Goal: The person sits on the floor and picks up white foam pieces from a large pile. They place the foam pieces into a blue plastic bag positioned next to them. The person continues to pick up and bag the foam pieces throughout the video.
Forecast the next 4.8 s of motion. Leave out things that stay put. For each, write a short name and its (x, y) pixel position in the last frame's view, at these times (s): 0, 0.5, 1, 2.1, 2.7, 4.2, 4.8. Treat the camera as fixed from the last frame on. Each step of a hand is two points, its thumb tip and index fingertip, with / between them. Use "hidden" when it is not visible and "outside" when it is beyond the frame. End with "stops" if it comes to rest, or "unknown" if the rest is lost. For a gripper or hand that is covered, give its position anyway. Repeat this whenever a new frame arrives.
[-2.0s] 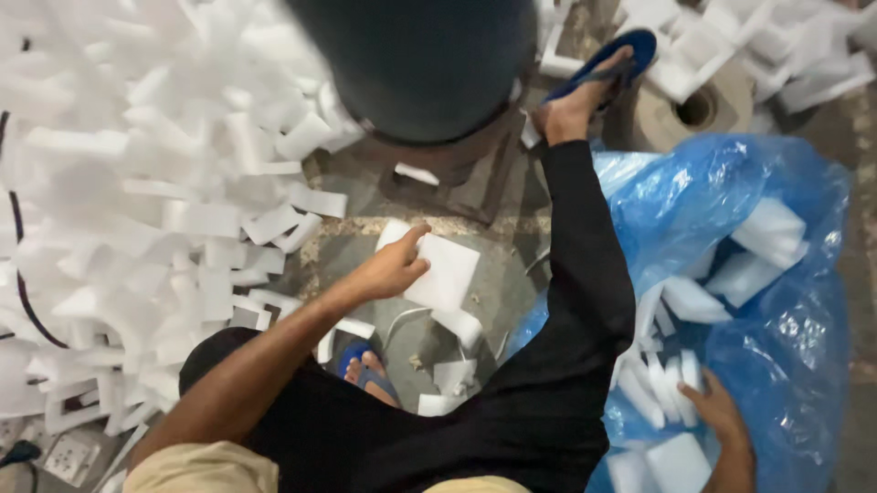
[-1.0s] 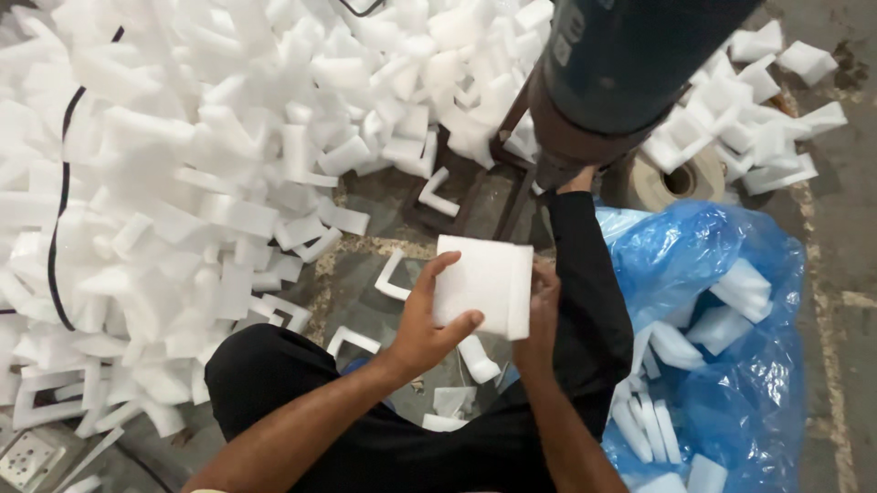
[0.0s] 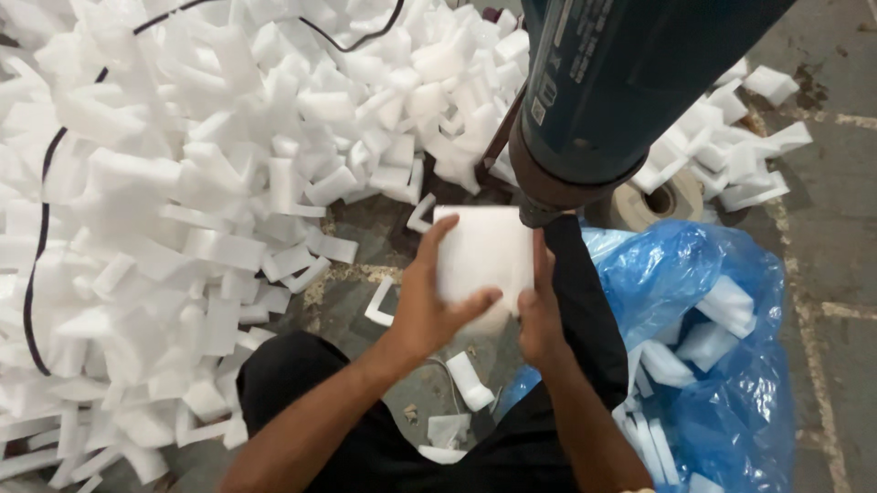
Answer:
white L-shaped foam piece: (480, 263) (477, 304) (472, 205) hidden hidden hidden hidden
flat white foam square: (526, 267) (521, 300) (520, 234) hidden hidden hidden hidden
white L-shaped foam piece: (377, 304) (377, 304) (377, 304) (338, 287) (488, 324) (503, 272) (484, 313)
flat white foam square: hidden hidden hidden hidden (625, 409) (536, 270) (522, 323)
left hand: (494, 294)/(454, 219) (480, 341)/(447, 262) (466, 188)/(425, 134) (338, 316)/(335, 314) (485, 345)/(490, 293) (491, 300)/(493, 245) (476, 317)/(473, 269)
right hand: (536, 288)/(540, 232) (507, 365)/(534, 275) (563, 220)/(521, 192) outside (611, 412)/(635, 399) (537, 311)/(542, 252) (524, 360)/(522, 278)

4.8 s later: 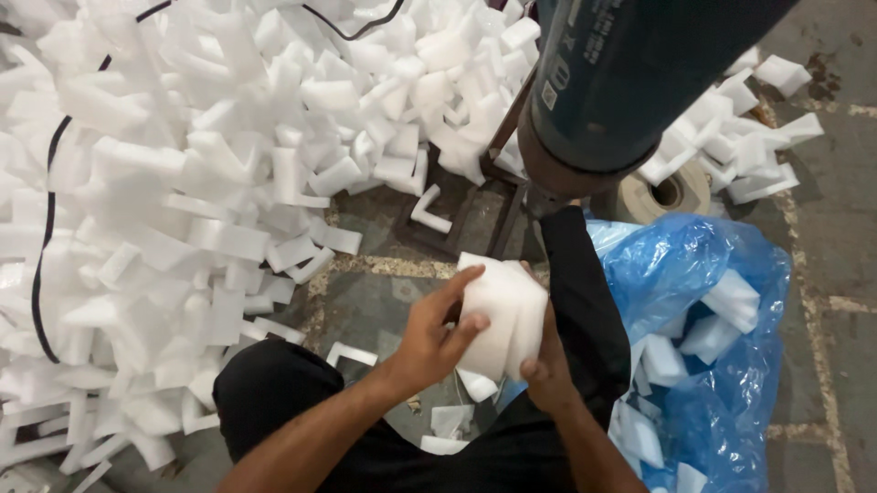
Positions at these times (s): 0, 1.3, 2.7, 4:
white L-shaped foam piece: (491, 315) (680, 231) hidden hidden
flat white foam square: (529, 326) (712, 238) hidden hidden
white L-shaped foam piece: (477, 385) (481, 354) (470, 309) (487, 289)
flat white foam square: hidden hidden (505, 325) (515, 289)
left hand: (483, 319)/(480, 270) (474, 343)/(466, 319) (467, 325)/(463, 286) (473, 307)/(476, 256)
right hand: (531, 364)/(529, 280) (688, 275)/(676, 280) (520, 308)/(517, 290) (496, 342)/(530, 264)

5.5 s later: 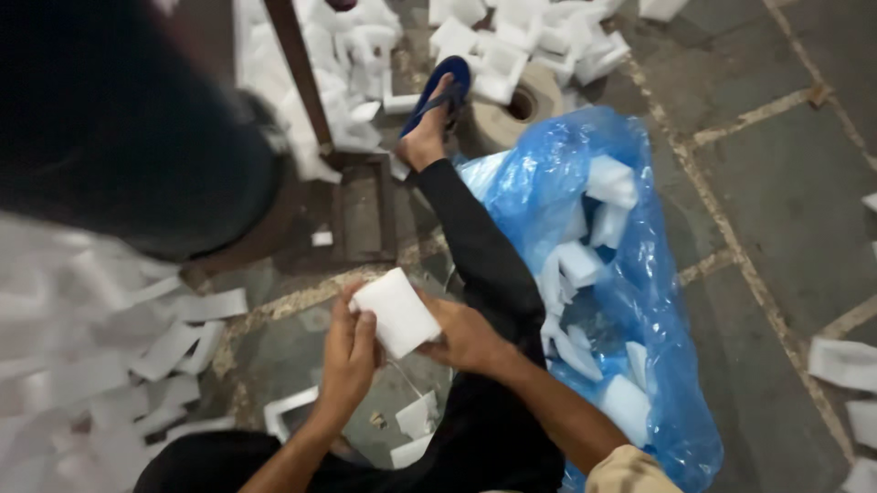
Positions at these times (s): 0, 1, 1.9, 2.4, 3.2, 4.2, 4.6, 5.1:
blue plastic bag: (603, 288) (625, 312) (625, 305) (677, 284) (782, 268) (625, 296) (646, 318) (623, 292)
left hand: (368, 313)/(366, 286) (502, 246)/(482, 216) (618, 469)/(633, 389) (675, 347)/(686, 344) (810, 350)/(800, 294) (565, 350)/(565, 335) (511, 258)/(512, 250) (482, 242)/(478, 240)
right hand: (415, 343)/(414, 290) (789, 348)/(785, 338) (783, 479)/(776, 461) (643, 437)/(693, 429) outside (613, 436)/(614, 426) (616, 311)/(656, 310) (620, 322)/(623, 312)

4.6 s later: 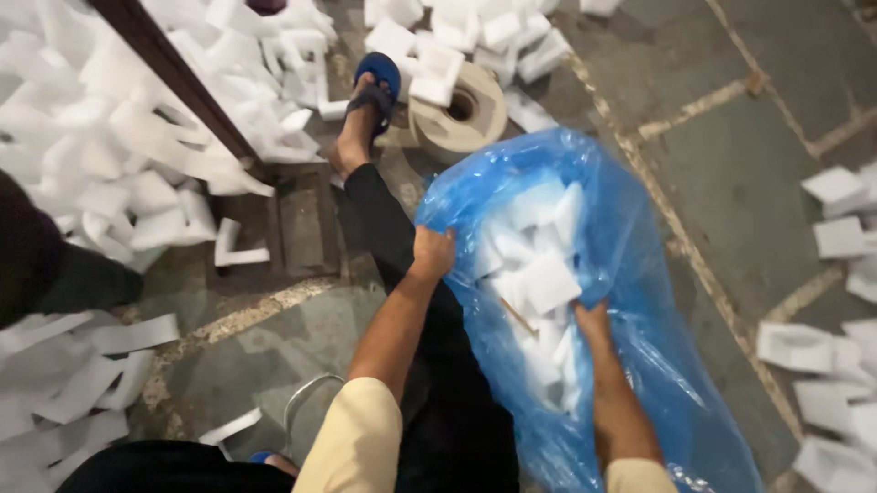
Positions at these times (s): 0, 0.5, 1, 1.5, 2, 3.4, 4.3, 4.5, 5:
blue plastic bag: (575, 308) (541, 290) (447, 296) stops
bunch of white foam pieces: hidden hidden hidden outside (17, 390) (157, 318) (206, 365) stops
left hand: (453, 244)/(455, 234) (413, 235)/(409, 233) (279, 318)/(280, 292) outside outside (140, 336)/(119, 309) (95, 474)/(55, 479) (119, 440)/(95, 419) (239, 385)/(222, 309)
right hand: (564, 288)/(605, 281) (569, 299)/(571, 288) (397, 194)/(390, 177) (353, 148)/(351, 127) (336, 134)/(338, 114) (329, 151)/(335, 130) (466, 310)/(465, 290) (485, 321)/(480, 307) (504, 291)/(528, 266)

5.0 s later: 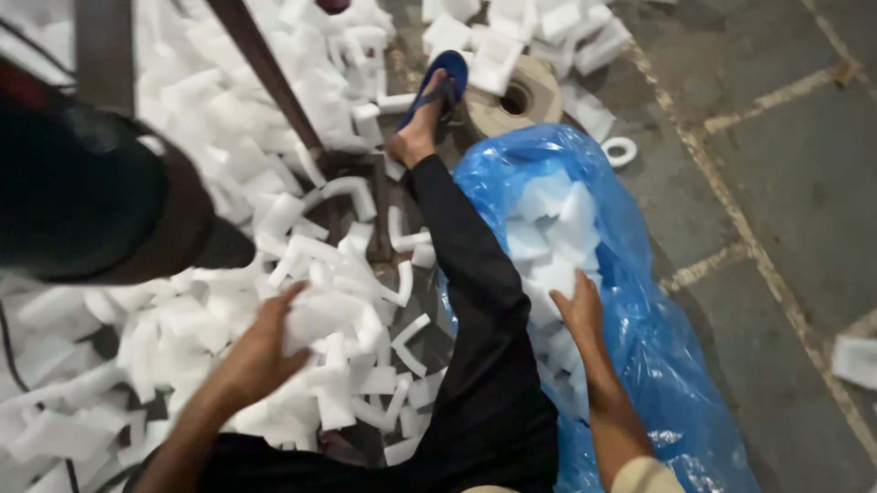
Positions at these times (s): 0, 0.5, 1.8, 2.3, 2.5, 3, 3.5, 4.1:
white L-shaped foam piece: (322, 315) (360, 291) (303, 287) (339, 334) (331, 332) (327, 226) (348, 278) hidden
flat white foam square: (559, 283) (443, 297) (387, 267) (370, 322) (363, 325) (375, 236) (371, 264) hidden
left hand: (313, 351)/(302, 282) (360, 324)/(351, 296) (300, 298)/(269, 240) (361, 392)/(307, 315) (329, 347)/(296, 296) (252, 210)/(227, 167) (313, 278)/(308, 242) (395, 334)/(386, 317)
right hand: (554, 290)/(580, 268) (438, 325)/(447, 272) (378, 287)/(383, 241) (372, 388)/(371, 278) (379, 376)/(378, 280) (413, 212)/(372, 192) (369, 325)/(379, 247) (587, 224)/(593, 219)

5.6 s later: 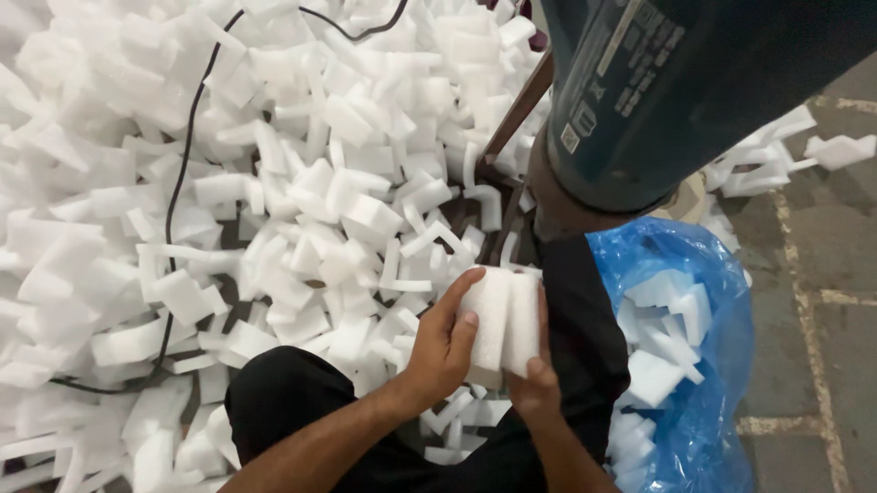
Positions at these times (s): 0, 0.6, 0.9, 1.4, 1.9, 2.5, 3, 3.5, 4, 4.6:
white L-shaped foam piece: (485, 322) (457, 293) (481, 345) (496, 338) (506, 237) (506, 293) hidden hidden hidden hidden
flat white foam square: (523, 322) (482, 307) (491, 374) (524, 344) (549, 262) (531, 295) hidden hidden hidden hidden
flat white foam square: (652, 378) (652, 378) (652, 378) (652, 378) (652, 378) (652, 378) (652, 378) (652, 377) (610, 361) (618, 379)
white L-shaped foam piece: hidden hidden hidden hidden hidden hidden hidden (475, 361) (505, 420) (551, 344)
left hand: (472, 315)/(482, 271) (443, 295)/(443, 257) unknown
right hand: (534, 357)/(533, 290) (500, 330)/(505, 286) (466, 426)/(504, 327) (518, 387)/(529, 305) (571, 251)/(541, 222) (503, 326)/(537, 276) (693, 313)/(697, 309) (636, 393)/(661, 388) (571, 380)/(600, 356) (648, 354)/(617, 326)

